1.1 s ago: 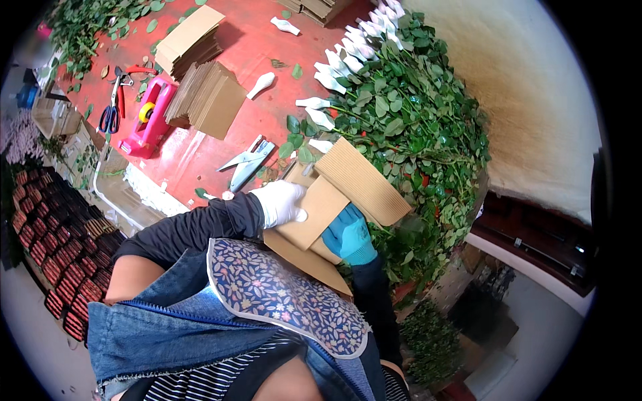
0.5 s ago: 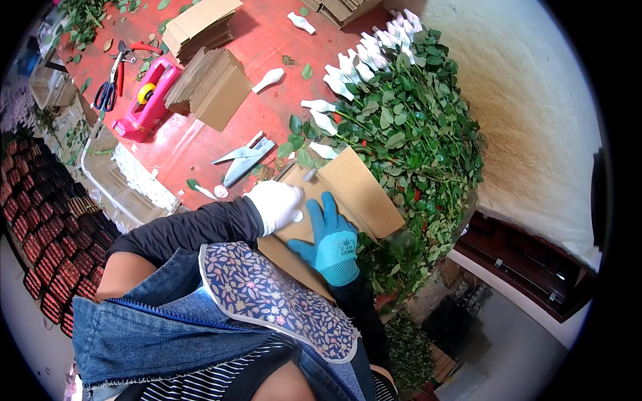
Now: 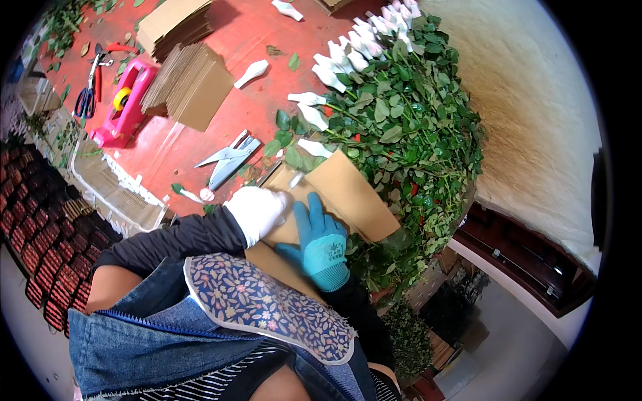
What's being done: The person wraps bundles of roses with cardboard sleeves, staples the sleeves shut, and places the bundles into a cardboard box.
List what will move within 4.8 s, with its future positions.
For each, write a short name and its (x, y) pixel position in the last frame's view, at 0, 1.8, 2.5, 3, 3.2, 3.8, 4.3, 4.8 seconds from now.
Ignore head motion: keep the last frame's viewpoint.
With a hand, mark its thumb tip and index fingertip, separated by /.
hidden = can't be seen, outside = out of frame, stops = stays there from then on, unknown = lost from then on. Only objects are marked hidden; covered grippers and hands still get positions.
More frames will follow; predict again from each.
small flat cardboard insert: (293, 216) (306, 222) stops
small bunch of leafy roses: hidden (364, 140) (388, 104) (375, 114) (377, 111) (405, 102) (372, 110) (427, 175)
left hand: (282, 221)/(271, 207) (262, 236)/(281, 200) (262, 235)/(284, 200) (260, 239)/(279, 202) (257, 236)/(277, 200) (261, 236)/(282, 200) (266, 237)/(283, 207) (266, 228)/(281, 205)
right hand: (283, 245)/(301, 205) (383, 142)/(386, 129) (390, 102)/(394, 92) (371, 117)/(381, 99) (380, 118)/(383, 104) (406, 111)/(416, 94) (386, 130)/(388, 107) (453, 223)/(462, 200)

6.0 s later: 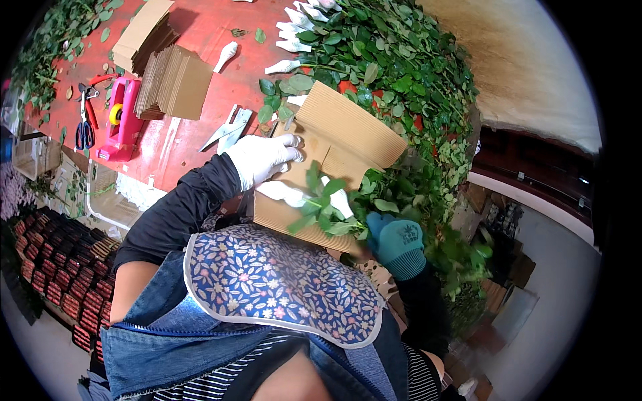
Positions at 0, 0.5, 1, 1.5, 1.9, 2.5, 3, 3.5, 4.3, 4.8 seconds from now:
small bunch of leafy roses: (349, 219) (343, 207) (337, 212) (335, 211) (341, 210) (344, 209) (337, 217) stops
white mesh bud sleeve: (283, 193) (278, 197) (277, 195) (289, 198) (291, 198) (294, 200) (297, 208) stops
left hand: (285, 169)/(298, 159) (281, 186)/(305, 150) (278, 178)/(301, 163) (278, 197)/(297, 176) (281, 187)/(288, 179) (285, 190)/(289, 180) (291, 190)/(312, 170) (281, 188)/(291, 156) (271, 173)/(277, 144) (255, 166)/(265, 143)
right hand: (371, 237)/(373, 219) (361, 229)/(366, 197) (357, 231)/(358, 199) (355, 232)/(353, 205) (423, 252)/(425, 235) (461, 217)/(469, 192) (338, 198)/(334, 176) (327, 195)/(323, 176) (329, 196)/(327, 180) (329, 195)/(327, 179)

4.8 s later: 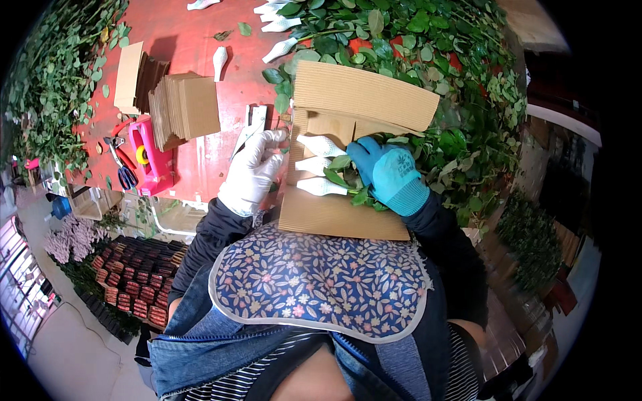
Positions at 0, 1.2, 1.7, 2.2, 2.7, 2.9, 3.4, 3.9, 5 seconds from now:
long-stemmed pale pink rose: hidden hidden hidden (352, 63) (323, 52) (334, 23) (348, 20) (369, 150) (390, 155)
white mesh bud sleeve: hidden hidden hidden (296, 72) (240, 62) (255, 38) (261, 36) (279, 154) (325, 144)
left hand: (280, 160)/(283, 134) (311, 195)/(327, 164) (315, 196)/(326, 170) (317, 199)/(324, 172) (311, 198)/(319, 172) (308, 196)/(320, 170) (313, 197)/(323, 170) (315, 192)/(324, 165) (306, 196)/(317, 164)
right hand: (365, 167)/(358, 151) (355, 170)/(348, 153) (375, 49)/(367, 37) (364, 55)/(356, 47) (356, 43)/(338, 25) (351, 29)/(337, 14) (382, 32)/(380, 23) (407, 151)/(392, 126) (438, 95)/(432, 73)

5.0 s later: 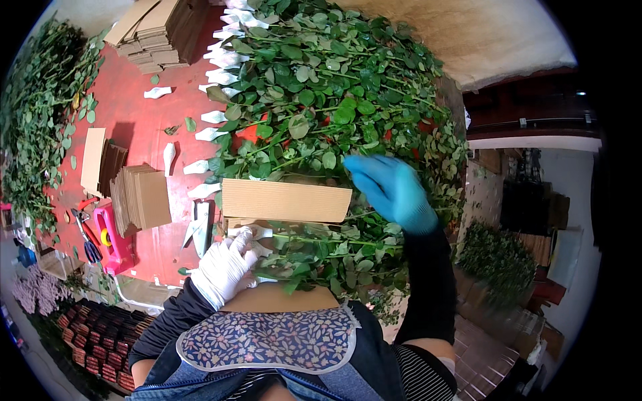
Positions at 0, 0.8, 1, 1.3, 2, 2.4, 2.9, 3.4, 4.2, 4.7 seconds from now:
long-stemmed pale pink rose: (259, 166) (301, 145) (288, 144) (300, 231) (304, 219) (299, 222) (297, 225) (283, 227) stops
white mesh bud sleeve: (198, 167) (226, 141) (173, 162) (202, 258) (254, 228) (258, 220) (257, 220) (229, 227) hidden hidden
white mesh bud sleeve: (253, 232) (253, 232) (253, 232) (253, 232) (253, 232) (253, 232) (253, 232) (253, 232) (215, 248) hidden
white mesh bud sleeve: hidden hidden hidden hidden hidden hidden (254, 254) (254, 254) (254, 254) (228, 249)
left hand: (250, 279)/(256, 252) (248, 275)/(259, 247) (251, 273)/(261, 238) (255, 273)/(260, 235) (256, 261)/(262, 234) (250, 255)/(254, 230) (232, 228)/(231, 219) (233, 221)/(234, 218) (198, 239)/(194, 241) (202, 264)/(201, 255)
right hand: (355, 184)/(349, 164) (345, 151)/(335, 139) (360, 159)/(349, 137) (371, 228)/(361, 214) (301, 227)/(299, 218) (294, 227)/(291, 216) (298, 231)/(292, 213) (288, 230)/(289, 215) (287, 253)/(285, 240) (291, 253)/(286, 247)

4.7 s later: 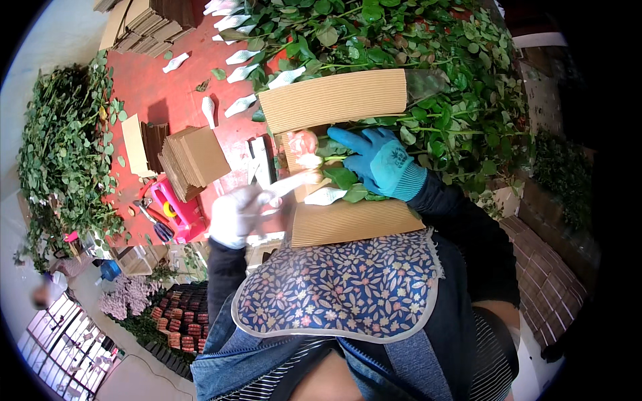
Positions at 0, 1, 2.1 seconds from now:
white mesh bud sleeve: (324, 196) (304, 199) hidden
left hand: (267, 208)/(264, 199) (295, 193)/(291, 189) (310, 208)/(331, 199)
right hand: (359, 171)/(351, 164) (352, 191)/(358, 182) (345, 187)/(350, 174)

